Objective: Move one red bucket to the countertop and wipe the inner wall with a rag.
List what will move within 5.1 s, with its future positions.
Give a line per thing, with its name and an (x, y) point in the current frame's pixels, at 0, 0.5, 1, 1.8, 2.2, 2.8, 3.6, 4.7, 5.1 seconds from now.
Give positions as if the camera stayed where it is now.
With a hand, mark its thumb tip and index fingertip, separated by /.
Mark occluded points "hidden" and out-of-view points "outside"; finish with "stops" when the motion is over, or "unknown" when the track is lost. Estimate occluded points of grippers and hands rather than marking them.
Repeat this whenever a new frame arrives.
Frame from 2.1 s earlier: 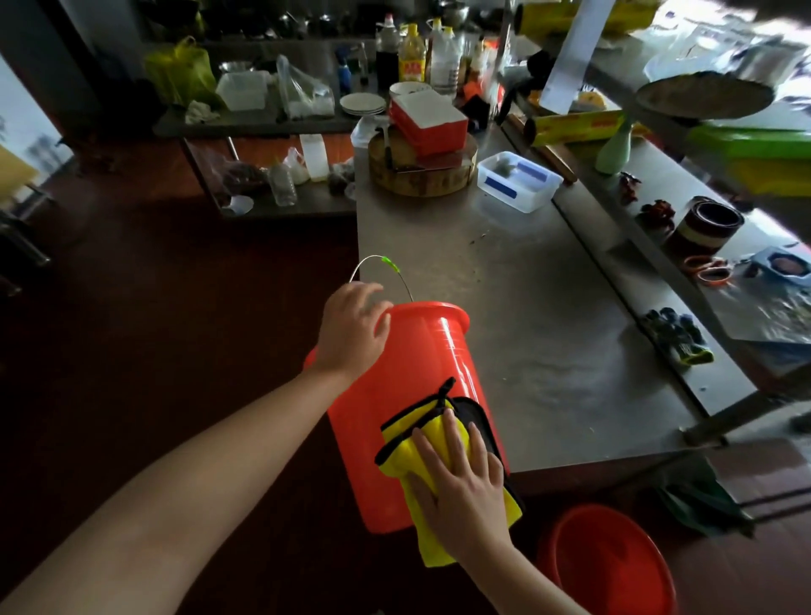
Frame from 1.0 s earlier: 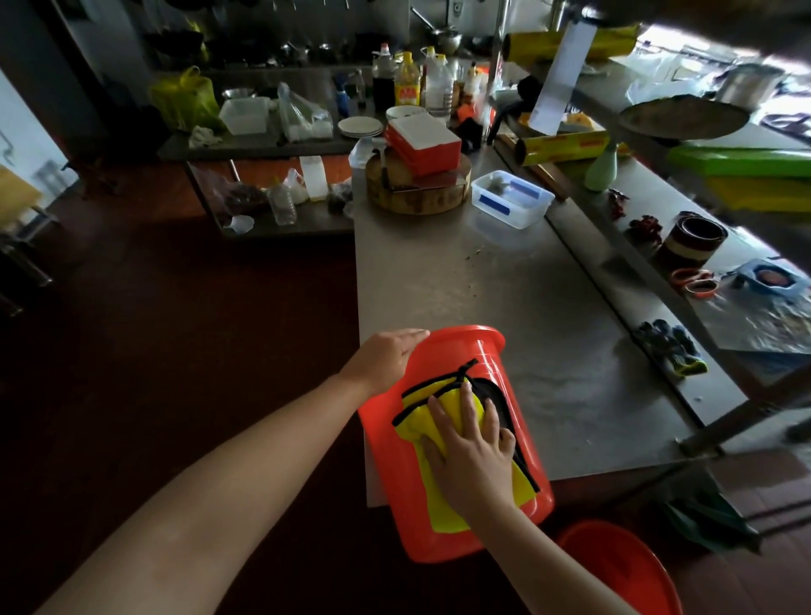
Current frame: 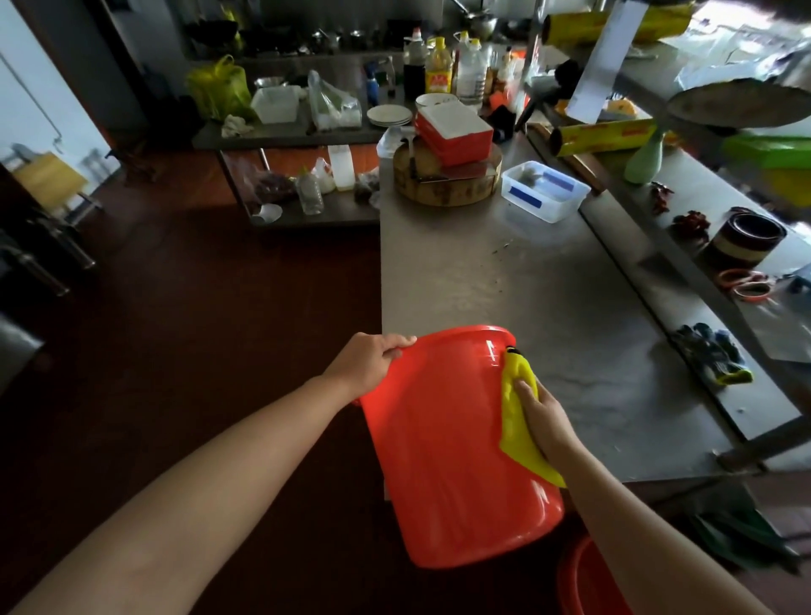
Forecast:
red plastic bucket: (456, 441) (455, 442) (458, 441) (469, 441) (462, 442) (464, 437) (469, 436) (473, 435) (473, 430)
yellow rag with black trim: (523, 413) (440, 435) (515, 421) (462, 454) (505, 439) (445, 481) (533, 465) (465, 398) (479, 469)
left hand: (396, 351)/(409, 338) (390, 350)/(404, 340) (395, 352)/(406, 336) (390, 378)/(414, 337) (389, 412)/(415, 337) (395, 426)/(397, 335) (412, 432)/(422, 331) (405, 427)/(420, 331) (403, 429)/(413, 332)
right hand: (516, 383)/(517, 369) (405, 443)/(403, 406) (514, 396)/(521, 376) (426, 465)/(429, 422) (497, 428)/(507, 390) (411, 509)/(410, 464) (524, 460)/(537, 422) (431, 401)/(438, 361) (442, 487)/(441, 441)

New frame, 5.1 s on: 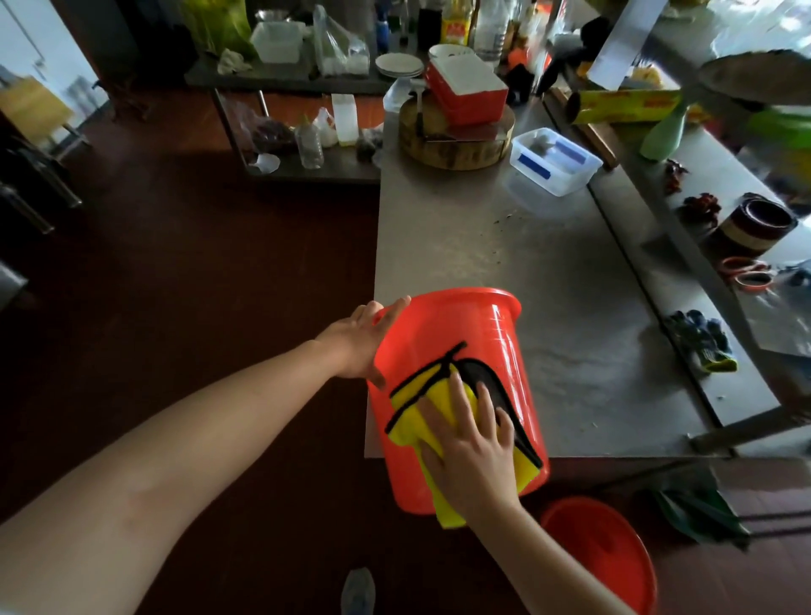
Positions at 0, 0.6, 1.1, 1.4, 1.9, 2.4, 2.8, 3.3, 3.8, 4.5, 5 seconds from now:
red plastic bucket: (456, 396) (448, 395) (446, 388) (445, 390) (431, 397) (413, 398) (415, 400) (465, 421) (450, 414) stops
yellow rag with black trim: (459, 434) (448, 373) (476, 447) (460, 455) (453, 368) (445, 444) (440, 455) (481, 390) (508, 384) (457, 391) (511, 401)
left hand: (387, 390)/(404, 294) (378, 396)/(375, 302) (365, 368)/(373, 303) (437, 303)/(439, 276) (417, 288)/(425, 281) (375, 301)/(389, 296) (432, 290)/(433, 283) (445, 312)/(455, 309) (407, 312)/(415, 311) (414, 313)/(430, 298) (421, 311)/(432, 295)
right hand: (420, 448)/(424, 404) (417, 368)/(424, 333) (449, 457)/(453, 417) (424, 468)/(430, 428) (426, 354)/(433, 323) (416, 449)/(420, 408) (410, 457)/(418, 415) (451, 381)/(460, 346) (513, 361)/(522, 342) (434, 391)/(438, 356) (513, 370)/(525, 360)

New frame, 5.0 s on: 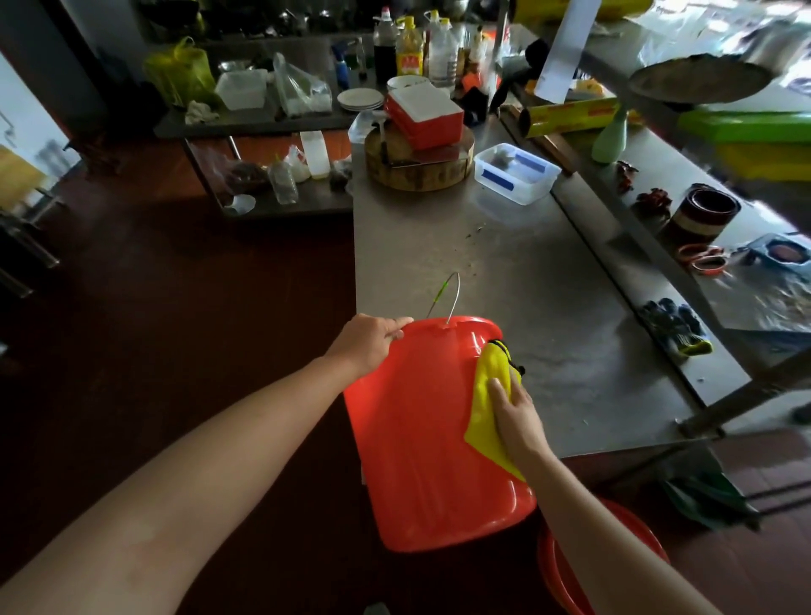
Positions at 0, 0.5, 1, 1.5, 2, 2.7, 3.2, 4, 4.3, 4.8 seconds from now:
red plastic bucket: (436, 431) (438, 428) (433, 425) (433, 425) (431, 429) (429, 422) (430, 423) (418, 417) (410, 414) (403, 414)
yellow rag with black trim: (494, 408) (424, 455) (514, 451) (459, 498) (457, 476) (465, 450) (459, 429) (451, 468) (434, 444) (436, 414)
left hand: (397, 331)/(407, 314) (395, 330)/(406, 315) (403, 328)/(410, 313) (404, 330)/(410, 316) (399, 332)/(406, 317) (394, 327)/(401, 312) (389, 329)/(396, 313) (403, 319)/(401, 288) (395, 313)/(403, 306) (380, 314)/(387, 305)
right hand: (492, 378)/(504, 367) (390, 473)/(391, 429) (510, 432)/(524, 410) (434, 525)/(439, 475) (425, 474)/(434, 431) (439, 449)/(443, 413) (434, 419)/(440, 387) (426, 471)/(428, 434) (411, 435)/(415, 403) (412, 405)/(419, 371)

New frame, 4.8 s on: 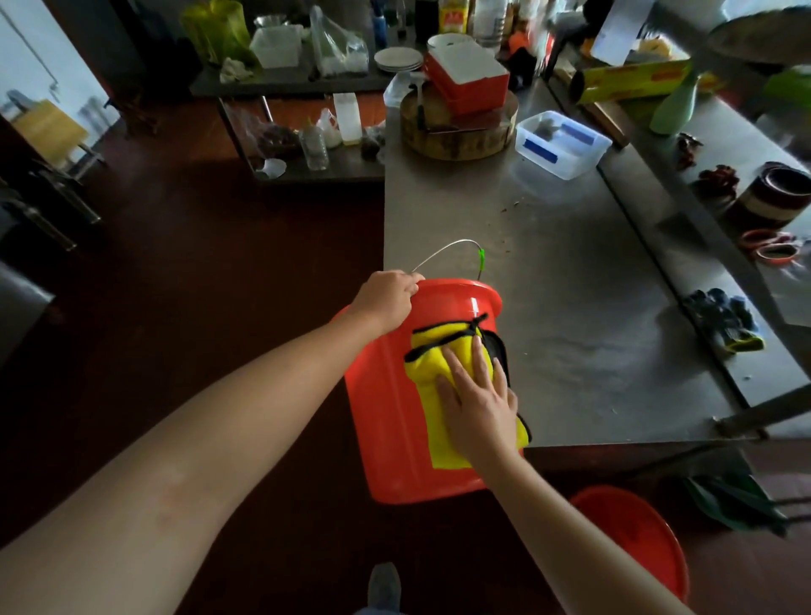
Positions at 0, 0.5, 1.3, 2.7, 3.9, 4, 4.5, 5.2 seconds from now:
red plastic bucket: (428, 388) (426, 391) (439, 394) (432, 398) (460, 364) (450, 367) (443, 373) (460, 371)
yellow rag with black trim: (464, 391) (479, 446) (469, 412) (511, 446) (455, 333) (452, 337) (469, 309) (487, 316)
left hand: (411, 285)/(419, 276) (435, 290)/(452, 269) (453, 284)/(456, 280) (420, 290)/(422, 285) (392, 328)/(400, 329) (387, 319)/(391, 308) (388, 310)/(387, 299) (409, 308)/(401, 295)
right hand: (440, 380)/(449, 346) (462, 438)/(468, 400) (449, 399)/(454, 365) (497, 435)/(504, 404) (440, 314)/(443, 285) (442, 318)/(442, 292) (450, 288)/(459, 267) (455, 302)/(467, 280)

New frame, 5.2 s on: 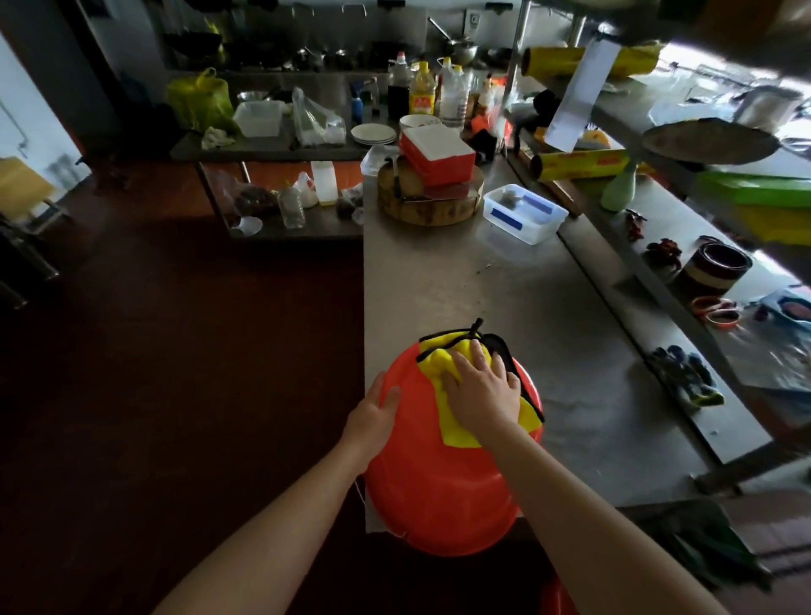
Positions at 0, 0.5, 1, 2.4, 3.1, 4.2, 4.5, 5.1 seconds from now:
red plastic bucket: (451, 444) (462, 444) (458, 446) (464, 448) (465, 454) (463, 448) (460, 442) (466, 448)
yellow rag with black trim: (474, 385) (450, 390) (505, 402) (458, 424) (466, 444) (461, 435) (453, 387) (469, 440)
left hand: (398, 381)/(389, 365) (402, 387)/(395, 368) (405, 387)/(394, 368) (431, 462)/(406, 377) stops
right hand: (443, 373)/(453, 350) (419, 380)/(425, 358) (475, 393)/(483, 371) (426, 415)/(435, 386) (435, 437)/(437, 407) (437, 422)/(433, 403) (430, 376)/(430, 365) (441, 424)/(440, 410)

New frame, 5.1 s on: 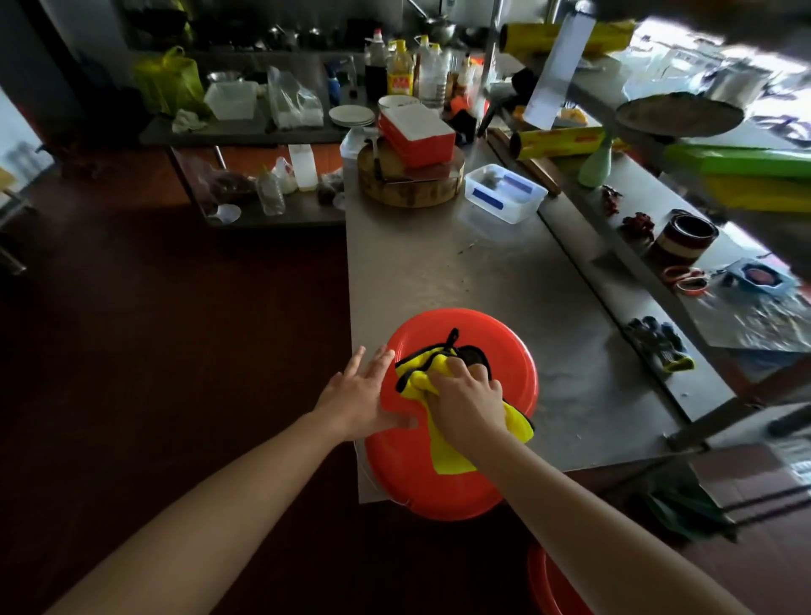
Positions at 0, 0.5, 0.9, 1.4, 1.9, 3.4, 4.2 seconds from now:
yellow rag with black trim: (455, 404) (455, 365) (469, 413) (469, 356) (485, 415) (465, 367) (505, 373)
right hand: (428, 390)/(426, 378) (433, 357)/(430, 344) (443, 401)/(437, 385) (443, 348)/(443, 337) (456, 400)/(455, 388) (435, 361)/(432, 345) (481, 366)/(480, 349)

